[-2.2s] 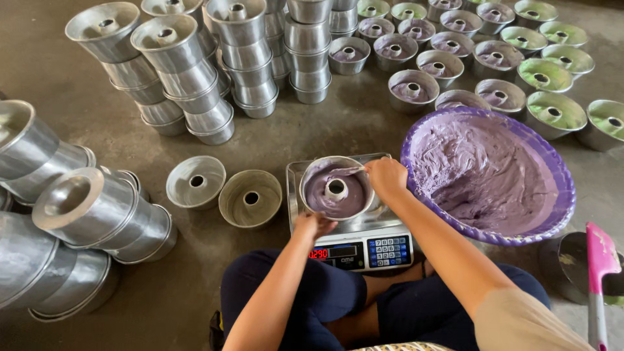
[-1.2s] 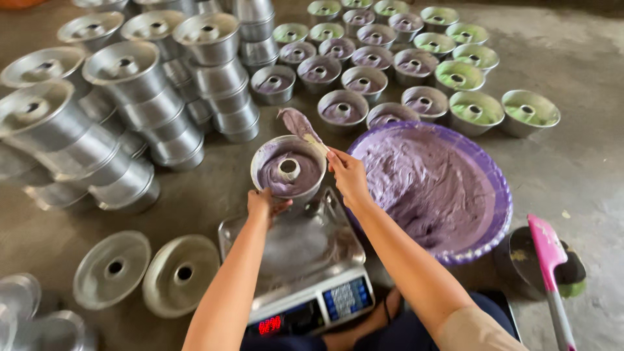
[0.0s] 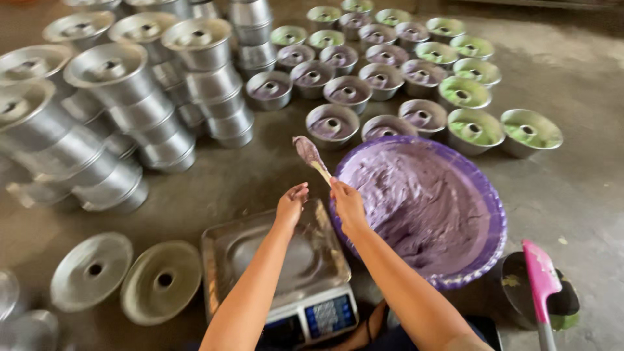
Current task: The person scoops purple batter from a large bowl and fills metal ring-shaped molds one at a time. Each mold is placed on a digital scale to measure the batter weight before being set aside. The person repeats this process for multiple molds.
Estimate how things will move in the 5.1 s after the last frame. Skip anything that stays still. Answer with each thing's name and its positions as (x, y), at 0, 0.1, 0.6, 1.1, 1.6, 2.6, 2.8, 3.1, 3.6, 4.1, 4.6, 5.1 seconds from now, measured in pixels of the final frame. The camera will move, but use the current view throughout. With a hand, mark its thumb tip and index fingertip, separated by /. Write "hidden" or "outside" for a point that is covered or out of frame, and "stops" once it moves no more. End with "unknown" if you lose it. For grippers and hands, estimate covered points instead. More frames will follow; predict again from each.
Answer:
batter-coated plastic spoon: (314, 160) (294, 180) (184, 254) (151, 270) (270, 203) (413, 213) (389, 225) (420, 219) (374, 237) (369, 191) (361, 210) (421, 224)
yellowish metal ring mold: (163, 282) (163, 282) (163, 277) (164, 277) (235, 226) (322, 216) (318, 218) (310, 218) (309, 216) (362, 223) (367, 233) (353, 230)
left hand: (305, 192)/(306, 183) (284, 218)/(286, 208) (147, 304)/(133, 301) (146, 298)/(158, 300) (212, 265)/(206, 267) (297, 242)/(301, 240) (291, 245)/(296, 242) (282, 244)/(288, 242) (286, 242)/(284, 237) (335, 238)/(324, 236) (327, 246)/(323, 240) (315, 251)/(330, 251)
right hand: (334, 180)/(326, 186) (319, 198)/(307, 202) (213, 268)/(209, 273) (175, 283)/(178, 289) (285, 237)/(282, 237) (434, 212)/(429, 215) (418, 225)/(403, 224) (446, 224)/(443, 228) (381, 242)/(382, 249) (408, 200)/(404, 192) (408, 213)/(388, 203) (440, 229)/(433, 227)

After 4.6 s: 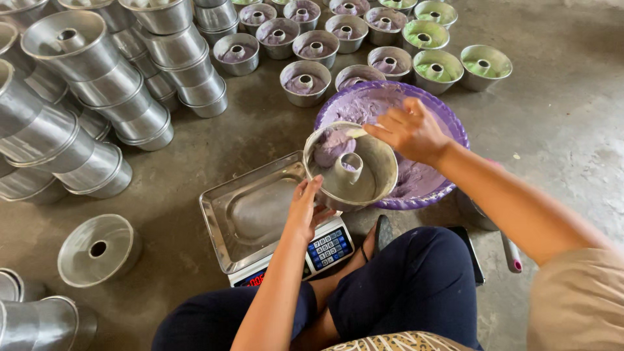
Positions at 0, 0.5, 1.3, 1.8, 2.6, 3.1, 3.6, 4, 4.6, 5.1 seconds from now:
batter-coated plastic spoon: (343, 137) (396, 155) (357, 170) (347, 115) (323, 98) (420, 164) (368, 178) (363, 94) (256, 150) (269, 143)
yellowish metal ring mold: (350, 166) (338, 168) (291, 163) (341, 155) (304, 172) (328, 161) (313, 160) (320, 160) (247, 178) (265, 201)
left hand: (317, 178)/(312, 180) (307, 188)/(320, 190) (268, 187)/(273, 185) (321, 176)/(311, 178) (280, 195)/(286, 197) (308, 190)/(309, 188) (290, 186)/(293, 186) (304, 183)/(306, 184) (236, 207)/(241, 206) (264, 218)/(266, 220)
right hand: (383, 132)/(365, 126) (412, 156)/(406, 156) (370, 173)/(366, 178) (374, 112)/(367, 102) (349, 115)/(348, 108) (435, 166)/(435, 168) (372, 178)/(371, 180) (386, 108)/(389, 101) (279, 144)/(284, 145) (289, 157)/(282, 157)

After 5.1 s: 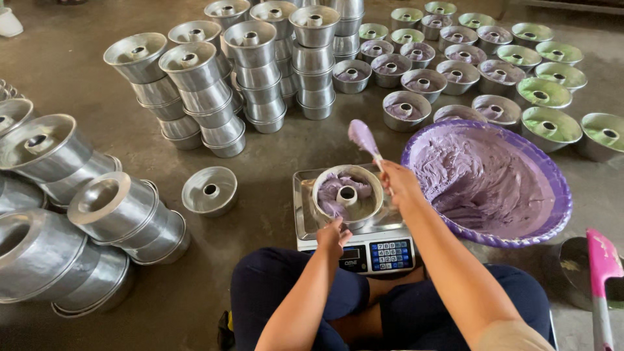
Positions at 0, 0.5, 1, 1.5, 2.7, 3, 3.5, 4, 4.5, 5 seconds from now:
batter-coated plastic spoon: (369, 146) (481, 141) (469, 215) (471, 215) (382, 164) (353, 195) (336, 200) (334, 176) (327, 193) (321, 176)
left hand: (342, 209)/(342, 214) (307, 209)/(301, 208) (310, 209)/(305, 206) (311, 209)/(306, 206) (309, 211)/(308, 209) (323, 208)/(321, 203) (327, 211)/(319, 200) (321, 205)/(319, 199) (314, 194)/(313, 192) (314, 200)/(309, 196)
right hand: (383, 162)/(375, 162) (494, 161)/(490, 152) (484, 213)/(483, 212) (485, 213)/(490, 212) (395, 197)/(391, 186) (373, 191)/(369, 195) (341, 194)/(337, 186) (335, 162)/(336, 153) (323, 180)/(325, 172) (336, 175)/(335, 171)

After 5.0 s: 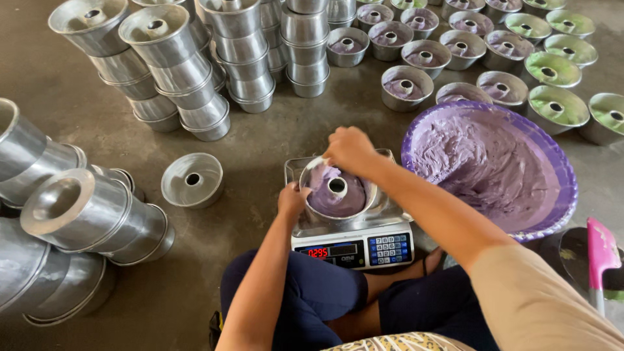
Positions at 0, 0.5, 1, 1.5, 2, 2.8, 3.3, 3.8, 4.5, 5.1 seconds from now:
batter-coated plastic spoon: (316, 167) (328, 167) (353, 167) (362, 161) (405, 78) (423, 80) (330, 122) (226, 149) (253, 136) (490, 156)
yellowish metal ring mold: (337, 187) (334, 187) (336, 184) (340, 183) (360, 122) (415, 83) stops
metal ring mold: (192, 180) (192, 180) (192, 180) (192, 180) (192, 180) (192, 180) (192, 180) (192, 180) (225, 166) (403, 186)
left hand: (308, 190)/(302, 185) (309, 192)/(297, 185) (323, 205)/(329, 206) (324, 204)/(316, 203) (347, 135)/(348, 135) (407, 112)/(391, 107) (323, 156)/(328, 152) (215, 196)/(216, 198) (219, 186)/(219, 190) (378, 206)/(376, 207)
right hand: (333, 165)/(332, 161) (343, 164)/(342, 160) (377, 173)/(372, 171) (384, 178)/(382, 177) (416, 105)/(401, 102) (427, 102)/(416, 99) (346, 145)/(333, 145) (246, 168)/(233, 171) (273, 157)/(257, 162) (498, 182)/(496, 179)

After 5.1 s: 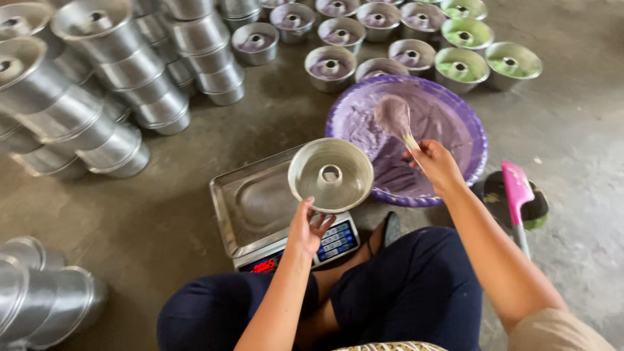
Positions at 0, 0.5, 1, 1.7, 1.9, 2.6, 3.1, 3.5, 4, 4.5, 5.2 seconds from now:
batter-coated plastic spoon: (401, 127) (403, 158) (377, 171) (407, 165) (392, 183) (373, 106) (361, 112) (359, 126) (412, 161) (403, 174) (397, 179)
metal ring mold: (331, 175) (327, 163) (313, 163) (309, 162) (311, 162) (358, 157) (360, 161) (358, 168) (328, 165) (324, 157) (312, 157)
left hand: (312, 200)/(313, 200) (303, 186)/(306, 187) (292, 187)/(294, 187) (290, 185)/(294, 186) (291, 185)/(295, 186) (334, 170)/(333, 172) (329, 173)/(332, 176) (331, 184)/(324, 184) (296, 186)/(305, 185) (300, 184)/(303, 182) (288, 184)/(294, 182)
right hand: (413, 149)/(411, 148) (425, 155)/(416, 160) (402, 163)/(388, 164) (430, 165)/(424, 171) (409, 181)/(408, 184) (405, 114)/(401, 108) (411, 109)/(392, 103) (401, 130)/(392, 128) (427, 158)/(433, 163) (426, 161)/(427, 164) (416, 177)/(416, 179)

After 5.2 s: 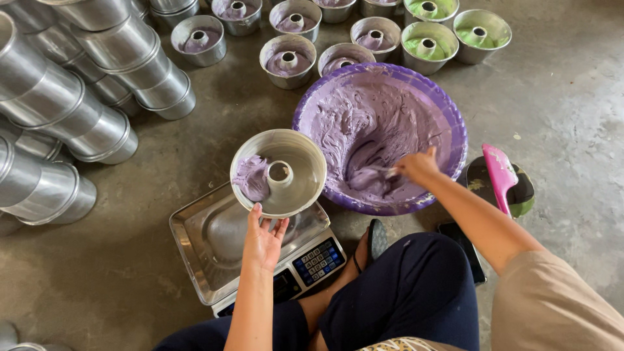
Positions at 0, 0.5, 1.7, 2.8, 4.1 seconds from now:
batter-coated plastic spoon: (376, 175) (352, 121) (397, 95) (367, 124) (263, 131)
metal ring mold: (279, 173) (286, 168) (328, 166) (303, 169) (248, 211)
left hand: (256, 208)/(264, 202) (274, 202)/(269, 197) (315, 197)/(315, 195) (287, 201)/(291, 200) (252, 237)/(256, 239)
right hand: (396, 171)/(396, 173) (372, 138)/(369, 132) (420, 113)/(415, 118) (385, 139)/(384, 138) (285, 154)/(280, 158)

